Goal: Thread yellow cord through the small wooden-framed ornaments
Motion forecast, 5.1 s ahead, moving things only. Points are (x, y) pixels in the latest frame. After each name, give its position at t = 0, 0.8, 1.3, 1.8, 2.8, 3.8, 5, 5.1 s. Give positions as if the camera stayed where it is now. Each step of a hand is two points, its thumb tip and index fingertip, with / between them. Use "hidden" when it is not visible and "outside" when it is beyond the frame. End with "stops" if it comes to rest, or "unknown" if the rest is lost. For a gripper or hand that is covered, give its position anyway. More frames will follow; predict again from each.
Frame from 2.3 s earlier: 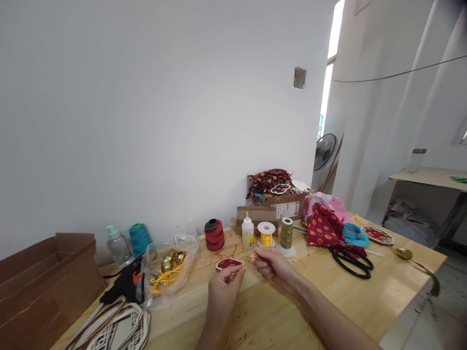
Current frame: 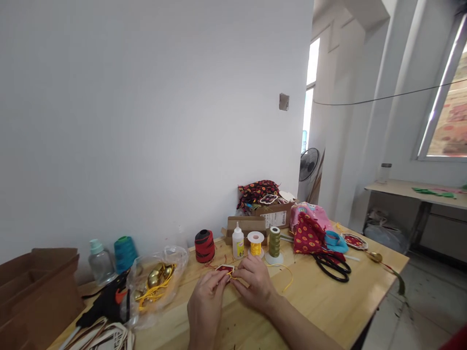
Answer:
yellow cord: (233, 277) (236, 280) (252, 266) (237, 276) (244, 265) (245, 262) (240, 280) (240, 280)
left hand: (227, 276)/(229, 272) (233, 276)/(233, 272) (227, 274)/(224, 271) (231, 276)/(229, 273) (233, 278)/(233, 276) (239, 280)/(239, 277) (240, 279)/(242, 280) (240, 279)/(243, 280)
right hand: (234, 276)/(232, 277) (232, 274)/(228, 276) (307, 237)/(300, 264) (232, 281)/(231, 283) (248, 251)/(244, 260) (253, 246)/(251, 252) (236, 270)/(237, 278) (236, 270)/(237, 278)

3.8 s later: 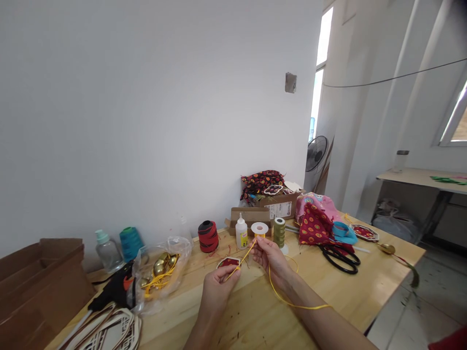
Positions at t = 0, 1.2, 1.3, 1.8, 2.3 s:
yellow cord: (247, 253) (243, 271) (243, 271) (243, 265) (244, 270)
right hand: (256, 237)/(254, 243) (238, 261)/(239, 269) (239, 261)/(240, 269) (242, 256)/(246, 267) (240, 260)/(243, 268)

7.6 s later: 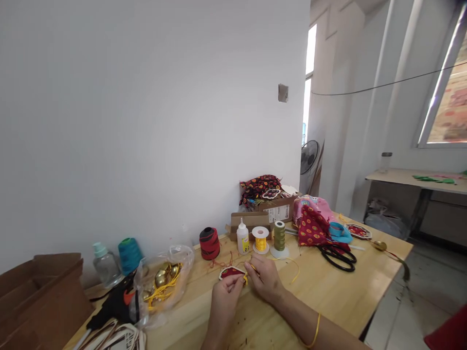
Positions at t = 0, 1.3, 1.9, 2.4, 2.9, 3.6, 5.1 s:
yellow cord: (247, 275) (246, 274) (251, 264) (247, 275) (248, 275) (246, 276) (249, 280)
left hand: (246, 276)/(249, 275) (250, 282)/(252, 286) (249, 279)/(249, 284) (247, 275)/(247, 275) (246, 275)/(246, 274) (251, 280)/(249, 282) (249, 279)/(248, 277)
right hand: (248, 263)/(251, 276) (246, 268)/(250, 278) (265, 245)/(261, 246) (246, 266)/(247, 272) stops

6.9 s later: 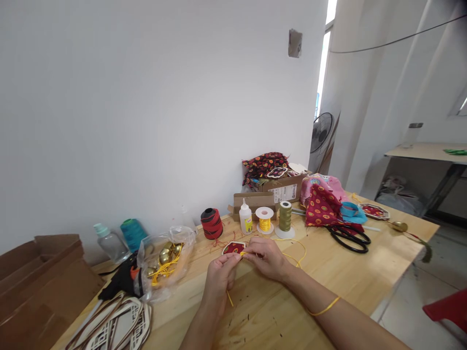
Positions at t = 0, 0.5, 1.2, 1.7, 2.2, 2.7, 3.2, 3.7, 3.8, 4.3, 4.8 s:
left hand: (241, 253)/(241, 259) (241, 253)/(242, 258) (245, 253)/(245, 255) (247, 258)/(247, 260) (246, 256)/(244, 261) (246, 255)/(244, 257) (244, 254)/(242, 259) (242, 255)/(242, 254) (242, 255)/(242, 253) (243, 256)/(238, 247) (245, 256)/(239, 249)
right hand: (245, 255)/(242, 257) (245, 254)/(243, 256) (247, 245)/(250, 256) (255, 247)/(246, 250) (245, 261)/(236, 258) (246, 258)/(239, 256) (245, 258)/(244, 258) (246, 258)/(245, 258) (245, 259)/(243, 258) (243, 255)/(240, 258) (250, 246)/(251, 250)

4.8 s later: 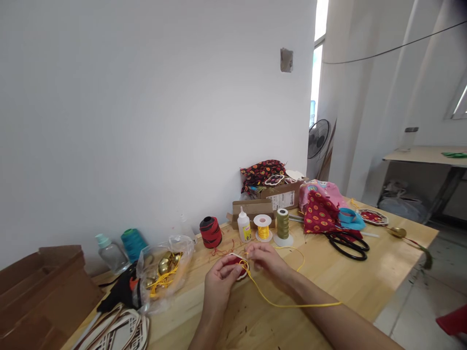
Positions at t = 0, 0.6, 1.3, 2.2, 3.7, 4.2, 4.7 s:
yellow cord: (247, 269) (245, 267) (246, 268) (247, 258) stops
left hand: (243, 265)/(238, 258) (243, 266)/(239, 259) (245, 269)/(247, 269) stops
right hand: (247, 255)/(248, 259) (247, 269)/(244, 259) (247, 262)/(260, 273) (250, 246)/(256, 257) stops

